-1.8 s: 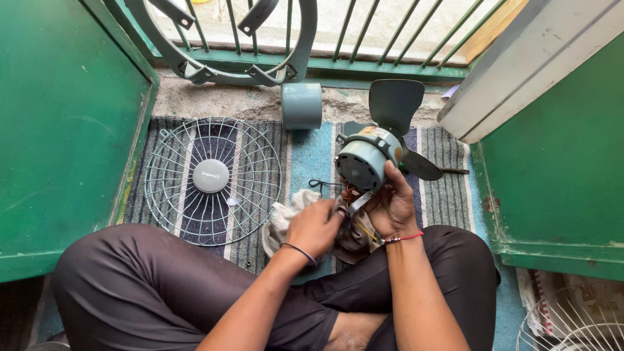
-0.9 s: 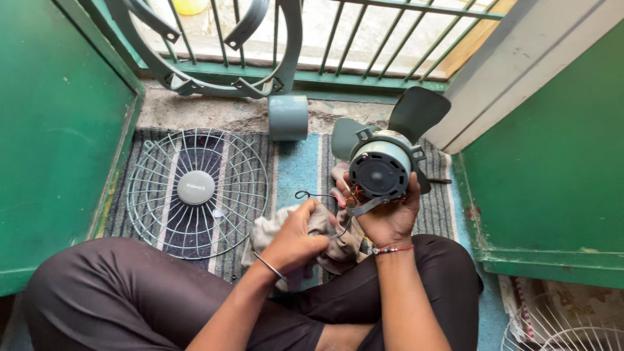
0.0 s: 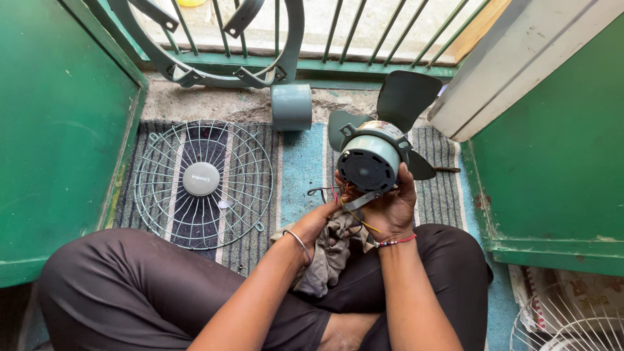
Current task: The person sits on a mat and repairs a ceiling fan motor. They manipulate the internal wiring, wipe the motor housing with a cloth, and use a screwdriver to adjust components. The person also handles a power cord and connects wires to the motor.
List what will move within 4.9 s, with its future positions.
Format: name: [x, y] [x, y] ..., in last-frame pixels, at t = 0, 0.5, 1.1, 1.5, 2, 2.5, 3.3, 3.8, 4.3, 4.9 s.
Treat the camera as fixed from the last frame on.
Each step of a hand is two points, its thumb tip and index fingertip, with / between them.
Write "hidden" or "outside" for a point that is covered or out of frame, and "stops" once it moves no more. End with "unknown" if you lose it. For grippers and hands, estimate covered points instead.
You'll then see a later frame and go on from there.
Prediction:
fan motor with blades: [372, 158] [366, 158] [364, 155] [341, 173] [332, 184] [323, 176] [324, 174] [324, 177] [324, 177] [315, 177]
light grey rag: [327, 253] [316, 230] [299, 229] [288, 256] stops
left hand: [344, 199]/[357, 214] [326, 197]/[325, 202] [280, 187]/[262, 170] [307, 212]/[332, 147] [329, 211]/[323, 149] [308, 205]/[292, 180] [301, 186]/[316, 155] [320, 237]/[340, 212] [334, 225]/[335, 219] [326, 241]/[336, 219]
right hand: [407, 163]/[366, 147] [398, 165]/[362, 149] [394, 160]/[355, 150] [372, 163]/[339, 161] [366, 171]/[333, 192] [351, 194]/[345, 179] [359, 180]/[357, 162] [355, 170]/[356, 161] [356, 169]/[357, 162] [328, 193]/[330, 171]

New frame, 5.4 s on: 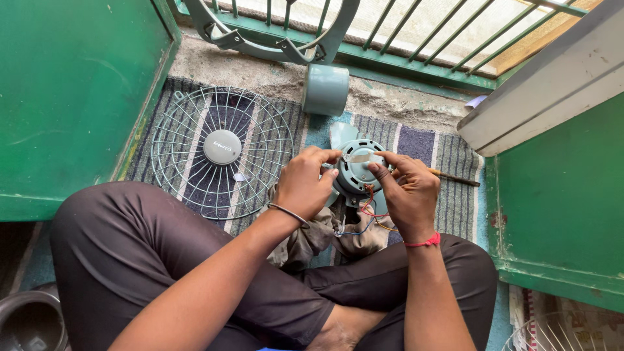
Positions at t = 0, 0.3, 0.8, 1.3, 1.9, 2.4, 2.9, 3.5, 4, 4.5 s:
fan motor with blades: [359, 169] [360, 172] [359, 174] [358, 171] [335, 165] [334, 166] stops
left hand: [335, 170]/[339, 156] [338, 168]/[341, 158] [343, 164]/[342, 158] [333, 162]/[339, 148] [321, 173]/[336, 138] [350, 196]/[334, 139] [347, 193]/[328, 141] [348, 192]/[326, 138] stops
right hand: [371, 166]/[380, 153] [370, 167]/[377, 155] [372, 165]/[379, 155] [370, 165]/[403, 141] [339, 157]/[341, 158] [341, 157]/[356, 167] [341, 161]/[344, 151] [335, 158]/[344, 156] [331, 154]/[336, 151] [337, 154]/[344, 155]

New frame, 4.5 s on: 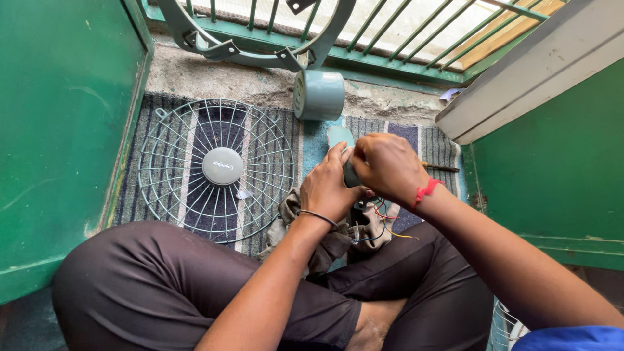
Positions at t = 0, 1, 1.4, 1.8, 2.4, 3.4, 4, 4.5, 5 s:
fan motor with blades: [350, 170] [354, 174] [354, 174] [354, 174] [349, 178] [352, 174] [367, 167] [370, 167] [359, 176]
left hand: [372, 189]/[341, 141] [368, 193]/[343, 145] [365, 191]/[344, 145] [366, 193]/[344, 145] [365, 192]/[339, 142] [362, 192]/[339, 143] [369, 187]/[352, 142] [359, 167]/[351, 156] [356, 158]/[351, 152]
right hand: [357, 158]/[364, 158] [360, 166]/[376, 164] [363, 167]/[361, 163] [353, 173]/[370, 161] [358, 171]/[371, 169] [367, 171]/[354, 164] [367, 172]/[372, 159] [415, 157]/[417, 153] [460, 186]/[460, 187]

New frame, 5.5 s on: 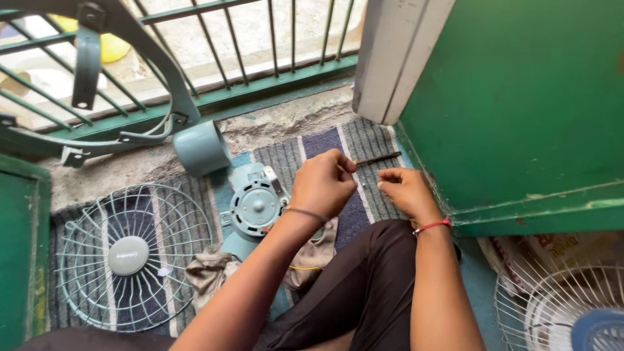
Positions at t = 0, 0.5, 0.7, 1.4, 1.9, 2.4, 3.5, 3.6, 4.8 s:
light grey rag: [210, 278] [210, 278] [210, 278] [210, 278] [210, 278] [202, 304] [179, 266] [182, 266] [55, 227]
pinkish-brown cloth: [314, 253] [314, 253] [312, 257] [305, 270] [388, 298] [381, 185] stops
left hand: [348, 178]/[348, 170] [337, 160]/[337, 144] [344, 181]/[352, 165] [283, 302]/[293, 288] outside [144, 289]/[162, 273] [171, 277]/[165, 228] [166, 268]/[168, 227] [73, 253]/[68, 231]
right hand: [382, 186]/[381, 176] [388, 218]/[392, 199] [393, 234]/[392, 206] [383, 251]/[392, 197] [365, 321]/[346, 311] [382, 233]/[394, 209] [274, 348]/[263, 339] [269, 345]/[260, 336] [289, 290]/[307, 280]

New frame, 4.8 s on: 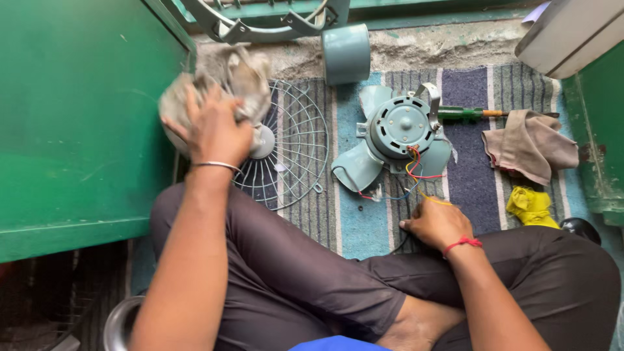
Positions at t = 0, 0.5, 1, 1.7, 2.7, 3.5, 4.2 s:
fan motor with blades: [402, 131] [402, 131] [402, 131] [539, 60] [415, 144] stops
light grey rag: [216, 100] [233, 97] stops
pinkish-brown cloth: [528, 146] [528, 146] [528, 146] [528, 146] [528, 146] [572, 48] [521, 65]
black power cord: [406, 234] [542, 220] [485, 219] stops
small glossy black object: [580, 230] [580, 230] [580, 230] [580, 230] [580, 230] [584, 239] [605, 249]
left hand: [240, 122]/[240, 101] [330, 190]/[331, 117] [276, 121]/[287, 105] [459, 89]/[463, 25] [422, 143]/[413, 104] [594, 133]/outside [537, 175]/[538, 169]
right hand: [400, 225]/[417, 222] [559, 180]/[562, 178] [473, 187]/[486, 179] outside/[600, 46] [524, 182]/[542, 168] [577, 249]/[591, 242] [595, 203]/[591, 206]

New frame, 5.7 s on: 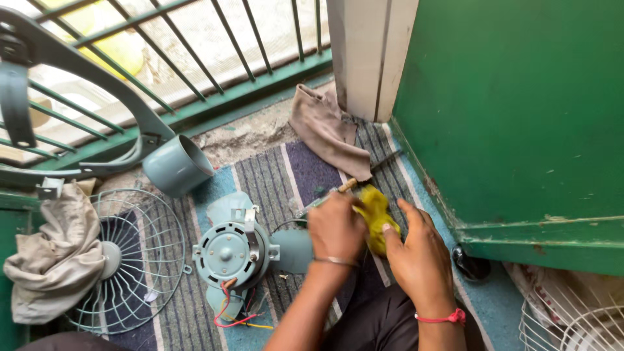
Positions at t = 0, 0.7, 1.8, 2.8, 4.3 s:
light grey rag: [57, 255] [57, 255] [57, 255] [31, 270] [4, 264]
pinkish-brown cloth: [329, 132] [366, 151] [326, 168] stops
blue-grey cylindrical motor cover: [177, 166] [177, 166] [212, 159] [178, 179] [178, 179]
blue-grey wire fan grille: [107, 259] [107, 259] [107, 259] [107, 259] [71, 252]
crumpled yellow bag: [376, 216] [357, 221] stops
left hand: [353, 210]/[355, 203] [372, 192]/[372, 160] [226, 187]/[237, 156] outside [57, 338]/outside
right hand: [387, 227]/[403, 202] [374, 185]/[382, 162] [338, 204]/[369, 165] [274, 243]/[290, 209] [48, 295]/[23, 264]

